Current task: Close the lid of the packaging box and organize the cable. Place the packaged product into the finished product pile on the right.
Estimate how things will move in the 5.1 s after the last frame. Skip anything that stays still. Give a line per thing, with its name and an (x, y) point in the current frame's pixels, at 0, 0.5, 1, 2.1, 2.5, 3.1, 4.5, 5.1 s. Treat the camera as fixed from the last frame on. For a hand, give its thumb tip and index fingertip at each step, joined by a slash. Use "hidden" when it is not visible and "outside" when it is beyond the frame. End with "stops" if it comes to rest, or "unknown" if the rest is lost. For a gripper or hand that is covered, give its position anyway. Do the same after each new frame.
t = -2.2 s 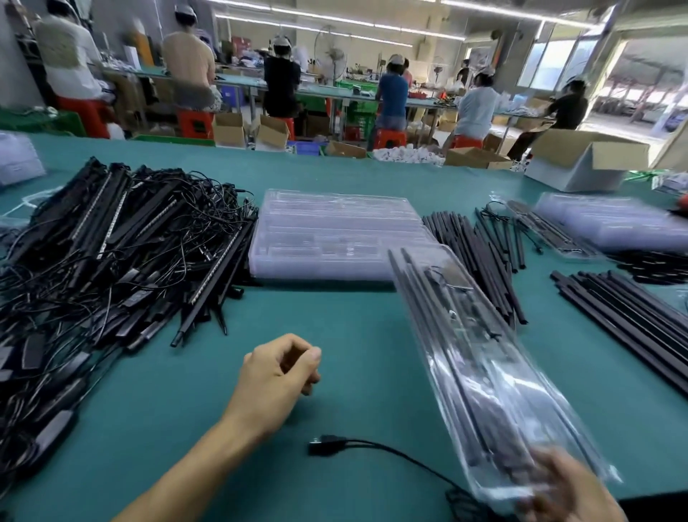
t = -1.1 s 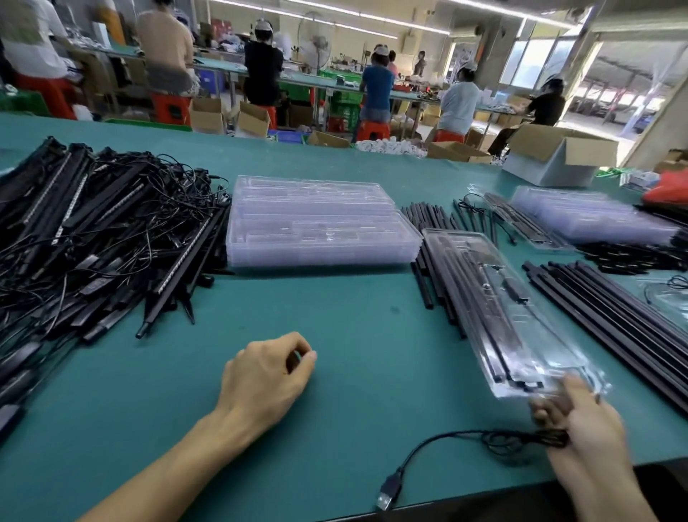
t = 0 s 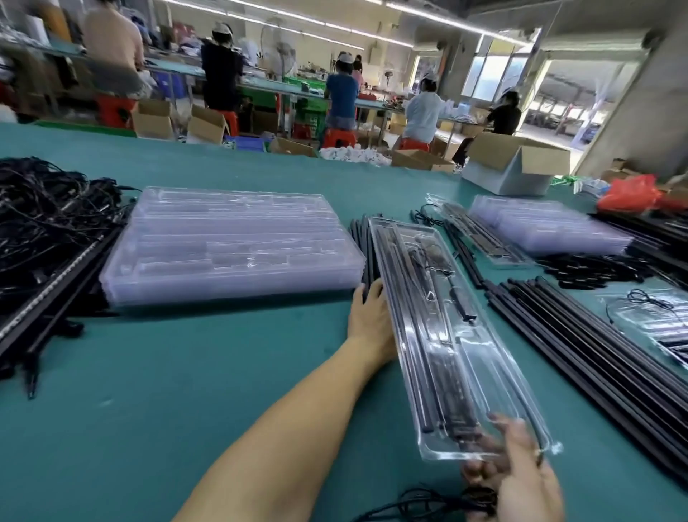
clear blister pack filled with black lamp parts: (446, 328) (443, 362) (433, 349) (422, 337) stops
black LED light bars with cable: (38, 301) (38, 301) (38, 301) (8, 317) outside outside stops
right hand: (509, 417)/(488, 422) (505, 466)/(518, 460) (456, 427)/(471, 381) (252, 412)/(269, 376) (212, 394)/(225, 364) (173, 278)/(176, 278) (143, 268)/(156, 276) (92, 271)/(118, 278)

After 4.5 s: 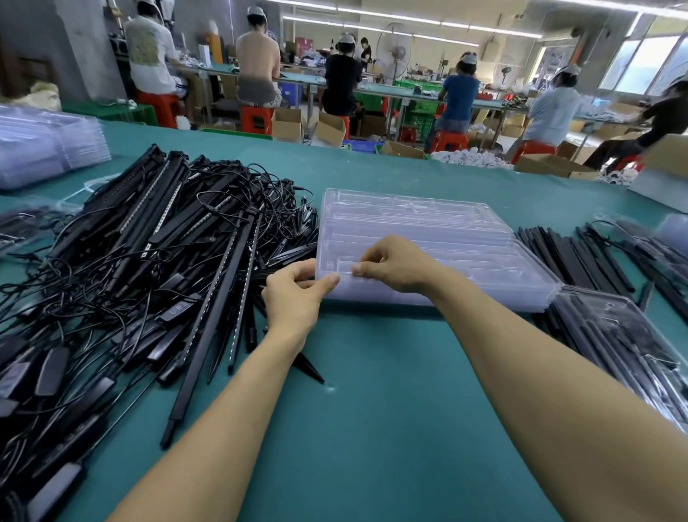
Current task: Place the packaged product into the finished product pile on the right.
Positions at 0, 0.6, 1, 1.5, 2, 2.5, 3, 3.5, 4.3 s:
clear plastic clamshell tray: (425, 235) (425, 235) (425, 235) (425, 235) (433, 231) (422, 237) (424, 235) (427, 233) (442, 234)
left hand: (339, 274)/(329, 265) (316, 276)/(322, 264) (317, 276)/(324, 266) (319, 265)/(318, 263) (328, 261)/(322, 253) (318, 253)/(329, 269) (317, 272)/(313, 271) (316, 276)/(315, 271) (363, 273)/(333, 271)
right hand: (350, 266)/(354, 274) (312, 264)/(326, 272) (323, 263)/(329, 272) (323, 256)/(332, 259) (336, 200)/(353, 212) (330, 250)/(343, 266) (326, 265)/(331, 266) (338, 213)/(340, 219) (388, 194)/(382, 199)

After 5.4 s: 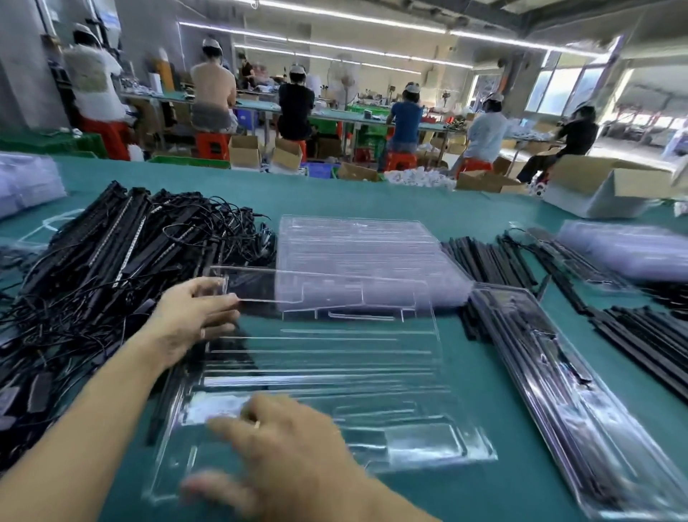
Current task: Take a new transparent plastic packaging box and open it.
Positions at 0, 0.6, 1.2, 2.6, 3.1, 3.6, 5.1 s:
clear plastic clamshell tray: (328, 371) (345, 391) (355, 393) (373, 390) stops
long black rod: hidden hidden hidden (374, 262) (393, 391) (380, 393) (368, 392)
left hand: (236, 301)/(230, 291) (252, 318)/(229, 286) (286, 349)/(262, 311) (342, 309)/(350, 311) (281, 341)/(286, 354) (255, 360)/(256, 368) (265, 373)/(252, 345)
right hand: (195, 466)/(213, 430) (470, 332)/(462, 322) (476, 344)/(488, 340) (406, 319)/(397, 323) (489, 363)/(489, 357) (479, 376)/(477, 366) (462, 399)/(463, 390)

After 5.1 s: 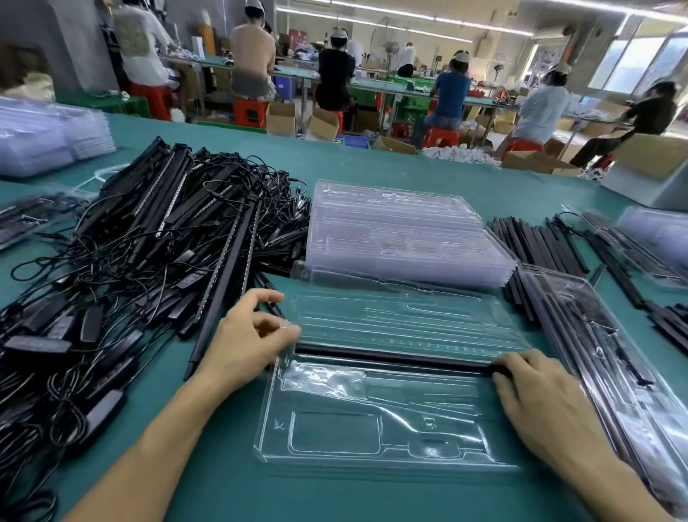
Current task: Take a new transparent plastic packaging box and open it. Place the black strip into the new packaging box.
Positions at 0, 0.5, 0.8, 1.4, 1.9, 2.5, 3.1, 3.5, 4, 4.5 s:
short black pointed stake: (275, 312) (283, 314) (280, 312) (342, 289) (471, 393) (465, 406) (463, 406) stops
black LED light bars with cable: (228, 269) (228, 269) (228, 269) (228, 269) (228, 269) (228, 269) (274, 207) (370, 238) (405, 227) (477, 221)
left hand: (296, 330)/(284, 302) (261, 315)/(274, 316) (280, 314)/(283, 301) (341, 289)/(337, 287) (363, 346)/(351, 335) (288, 286)/(280, 273) (266, 219)/(256, 229) (374, 261)/(356, 265) (276, 231)/(252, 198) (235, 209)/(258, 191)
right hand: (497, 379)/(498, 370) (500, 378)/(492, 360) (498, 380)/(488, 361) (455, 349)/(448, 341) (489, 408)/(475, 389) (480, 422)/(467, 395) (474, 409)/(472, 372) (385, 203)/(382, 209) (440, 125)/(453, 151) (567, 163)/(574, 186)

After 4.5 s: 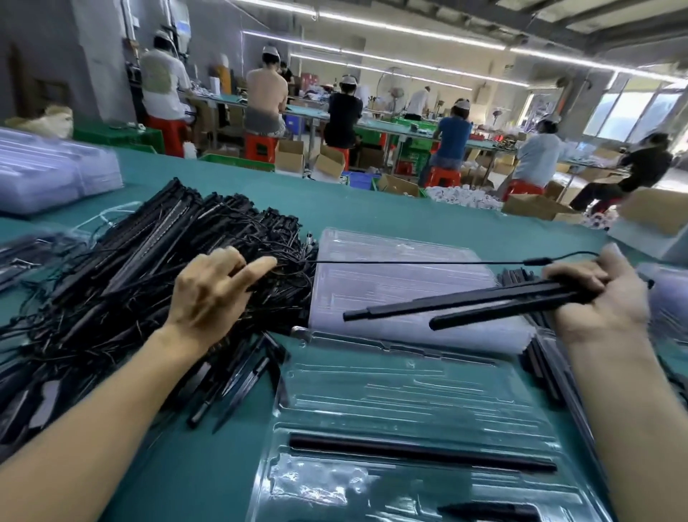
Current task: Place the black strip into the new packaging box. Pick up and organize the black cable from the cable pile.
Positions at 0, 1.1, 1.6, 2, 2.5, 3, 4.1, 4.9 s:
black LED light bars with cable: (505, 303) (372, 220) (110, 273) (96, 333) (96, 333) (96, 333) (148, 292) (153, 336)
left hand: (239, 267)/(265, 253) (318, 354)/(303, 325) unknown
right hand: (597, 239)/(610, 269) (471, 188)/(448, 194) (172, 202)/(185, 224) (218, 266)/(220, 290) (320, 312)/(324, 320) (400, 225)/(396, 237) (343, 330)/(339, 315) (390, 277)/(398, 301)

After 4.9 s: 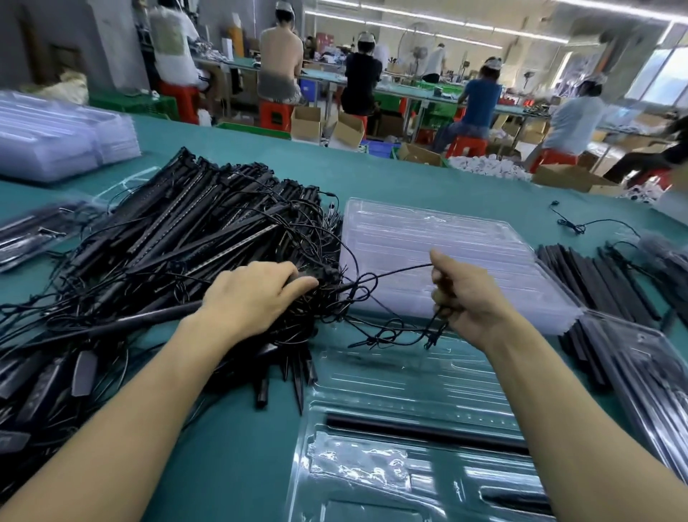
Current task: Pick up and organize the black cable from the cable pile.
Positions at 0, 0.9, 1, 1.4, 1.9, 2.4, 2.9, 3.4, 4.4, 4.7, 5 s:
black LED light bars with cable: (183, 310) (182, 322) (180, 321) (187, 312) (234, 303) (591, 261) (527, 292) (529, 303) stops
left hand: (316, 276)/(296, 281) (323, 268)/(309, 239) (325, 270)/(311, 241) (326, 270)/(323, 252) (358, 296)/(337, 270) (243, 259)/(257, 260) (364, 338)/(356, 321) (340, 325)/(338, 312) (346, 323)/(310, 310) (321, 318)/(317, 302) (310, 308)/(319, 303)
right hand: (428, 251)/(436, 278) (373, 263)/(401, 303) (350, 272)/(370, 302) (328, 259)/(316, 270) (355, 280)/(349, 269) outside/(674, 289) (567, 339)/(560, 321) (394, 376)/(403, 387) (426, 271)/(418, 281) (443, 269)/(439, 278) (433, 292)/(433, 301)

